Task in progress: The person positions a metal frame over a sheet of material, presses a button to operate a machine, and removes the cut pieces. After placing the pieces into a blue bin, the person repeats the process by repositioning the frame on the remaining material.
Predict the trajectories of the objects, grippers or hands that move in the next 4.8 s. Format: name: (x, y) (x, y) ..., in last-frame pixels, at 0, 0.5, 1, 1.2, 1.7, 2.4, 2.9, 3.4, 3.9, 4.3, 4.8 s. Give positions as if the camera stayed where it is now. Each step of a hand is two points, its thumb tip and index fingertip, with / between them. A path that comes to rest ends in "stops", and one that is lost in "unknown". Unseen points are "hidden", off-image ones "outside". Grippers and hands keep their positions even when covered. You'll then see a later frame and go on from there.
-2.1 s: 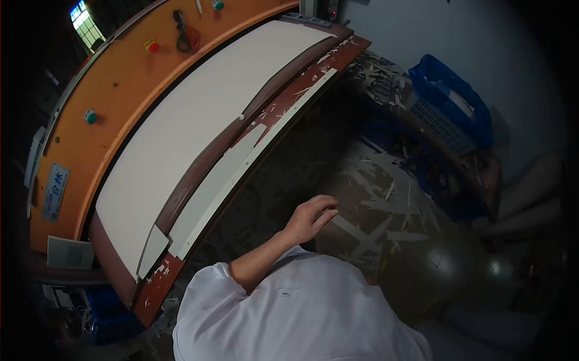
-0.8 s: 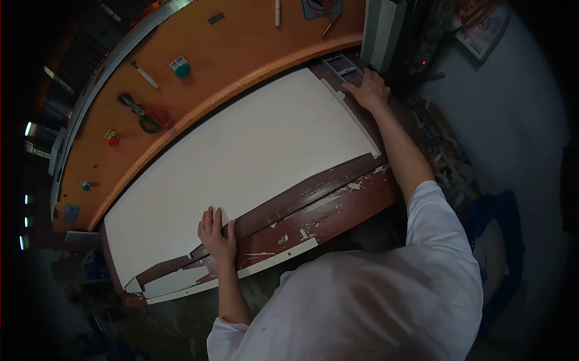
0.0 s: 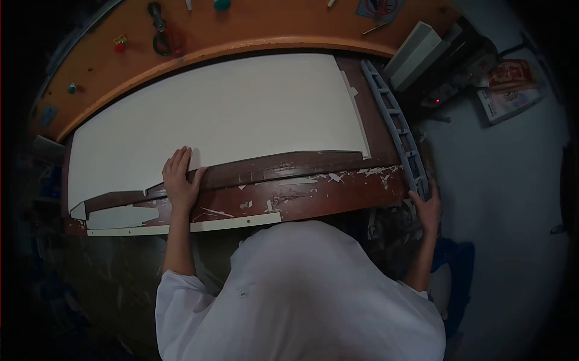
ladder-shaped metal cutting die: (397, 126) (270, 110) (213, 141) (210, 144) (210, 148) (239, 142) (241, 141) (261, 138) (243, 142) stops
left hand: (202, 168)/(189, 149) (175, 163)/(153, 151) (151, 169)/(122, 164) (160, 169)/(132, 160) (164, 170)/(139, 158) (167, 171)/(145, 154) (165, 171)/(146, 156) (160, 171)/(144, 155) (166, 170)/(146, 155) stops
right hand: (411, 192)/(431, 179) (354, 164)/(362, 125) (300, 153)/(291, 113) (298, 155)/(289, 115) (299, 156)/(288, 114) (345, 138)/(351, 118) (345, 138)/(355, 116) (371, 145)/(372, 128) (366, 145)/(366, 126) stops

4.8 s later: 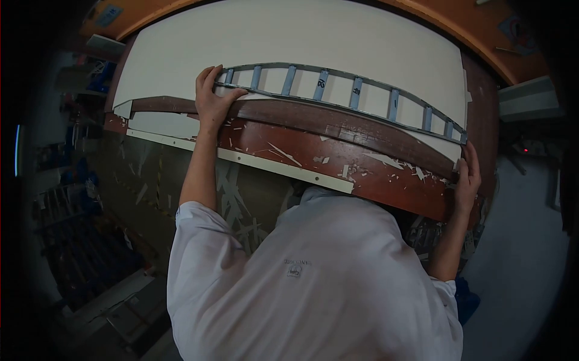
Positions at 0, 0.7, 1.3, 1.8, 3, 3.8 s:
ladder-shaped metal cutting die: (341, 89) (342, 89) (347, 91) (350, 93) (372, 96) (372, 96)
left hand: (242, 89)/(221, 67) (244, 91)/(221, 67) (236, 91)/(221, 67) (236, 91)/(221, 67) (230, 88)/(218, 66) (231, 88)/(219, 66)

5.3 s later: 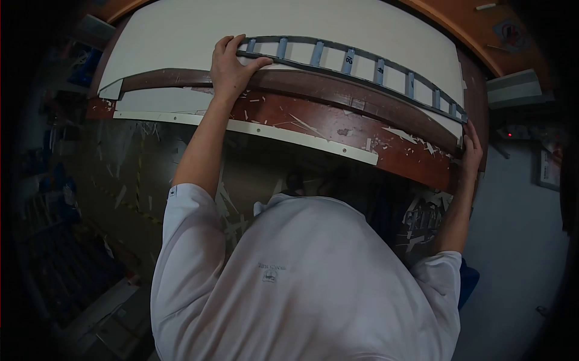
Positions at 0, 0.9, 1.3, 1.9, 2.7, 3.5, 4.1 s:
ladder-shaped metal cutting die: (366, 66) (371, 69) (362, 65) (360, 64) (357, 70) (331, 70) hidden
reddish-brown sliding press table: (312, 119) (312, 119) (312, 119) (290, 117) (287, 106) (285, 109) (290, 113)
large white sheet: (317, 23) (317, 23) (317, 23) (317, 23) (301, 26) (270, 52) (258, 70)
left hand: (266, 59)/(243, 36) (263, 62)/(246, 36) (261, 58)/(235, 33) (237, 95)/(227, 86) (239, 94)/(232, 101) (237, 98)/(230, 106) (235, 97)/(229, 106)
right hand: (466, 136)/(467, 120) (465, 137)/(467, 123) (466, 133)/(468, 122) (340, 139)/(344, 140) (338, 139)/(346, 144) (340, 145)/(345, 149) (394, 61)/(398, 58)

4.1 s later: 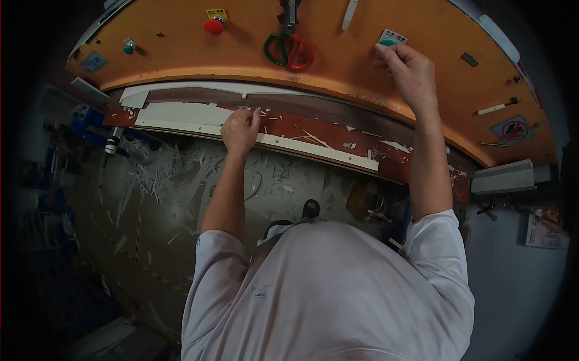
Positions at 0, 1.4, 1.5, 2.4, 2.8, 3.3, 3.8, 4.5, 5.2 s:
ladder-shaped metal cutting die: hidden (344, 87) (341, 85) (342, 93) (428, 40) (475, 90) (466, 112) (495, 104) (381, 106)
long tapered white cut piece: hidden hidden hidden (344, 96) (415, 28) (492, 102) (455, 96) (483, 82) (269, 97)
reddish-brown sliding press table: (303, 129) (288, 143) (292, 151) (290, 170) stops
large white sheet: (280, 89) (282, 59) (299, 98) stops
left hand: (259, 110)/(251, 118) (259, 106)/(252, 112) (252, 81)/(248, 81) (260, 64)/(257, 57) (260, 64)/(258, 57) (299, 45)/(296, 40) outside (414, 4)/outside unknown
right hand: (380, 53)/(382, 58) (340, 148)/(345, 147) (341, 148)/(346, 146) (282, 85)/(289, 70) outside (497, 53)/(503, 54) (484, 87)/(490, 86) (500, 77)/(508, 75) (321, 84)/(326, 61)

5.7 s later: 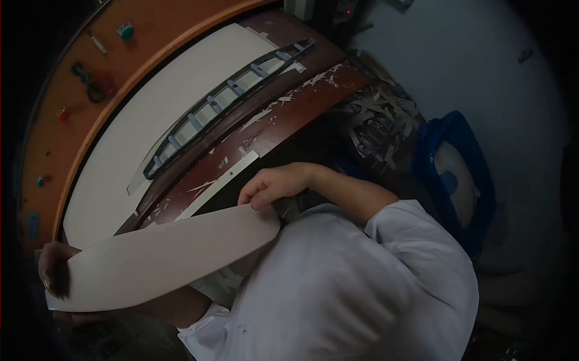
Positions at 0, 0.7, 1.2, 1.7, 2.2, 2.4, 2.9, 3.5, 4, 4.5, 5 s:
ladder-shaped metal cutting die: (222, 97) (222, 97) (222, 97) (222, 97) (222, 97) (222, 97) (214, 110) (183, 100) (183, 106) stops
long tapered white cut piece: (163, 257) (441, 163) (457, 187) (457, 187) hidden hidden hidden hidden hidden hidden hidden
left hand: (70, 317)/(63, 294) (454, 129)/(447, 130) (373, 177)/(362, 172) (315, 211)/(307, 208) (222, 208)/(217, 201) (181, 203)/(177, 198) (139, 177)/(139, 178) (147, 184)/(140, 180) (136, 178)/(126, 177) (145, 158)/(117, 156) (144, 157)/(118, 157)
right hand: (247, 208)/(241, 213) (485, 204)/(483, 202) (473, 220)/(472, 222) (414, 147)/(415, 138) (278, 122)/(274, 95) (251, 107)/(237, 72) (243, 102)/(222, 75) (190, 105)/(176, 80) (191, 110)/(174, 83) (254, 58)/(253, 38) (252, 55)/(253, 38)

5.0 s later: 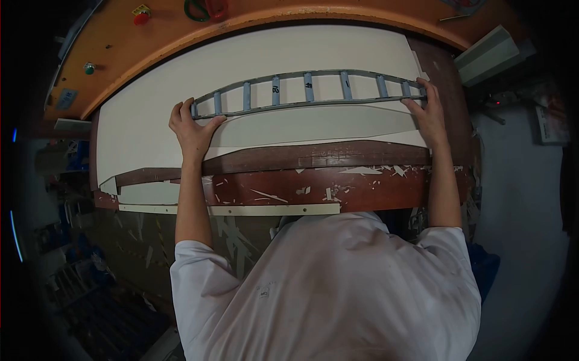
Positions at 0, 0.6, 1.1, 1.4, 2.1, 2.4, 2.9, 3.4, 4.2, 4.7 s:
ladder-shaped metal cutting die: (299, 88) (314, 88) (312, 88) (313, 85) (321, 88) (298, 88) (297, 88) (298, 89) (308, 87) (300, 87)
left hand: (222, 118)/(191, 100) (214, 120)/(190, 99) (213, 120)/(192, 100) (209, 119)/(191, 98) (215, 121)/(192, 100) (221, 118)/(193, 100) (222, 118)/(192, 100) (221, 120)/(193, 100) (218, 120)/(194, 99) (190, 160)/(168, 147)
right hand: (405, 99)/(418, 79) (434, 112)/(437, 95) (433, 114)/(434, 96) (438, 114)/(442, 99) (434, 113)/(431, 97) (430, 112)/(429, 94) (430, 112)/(428, 94) (429, 112)/(428, 95) (431, 113)/(430, 95) (421, 133)/(424, 120)

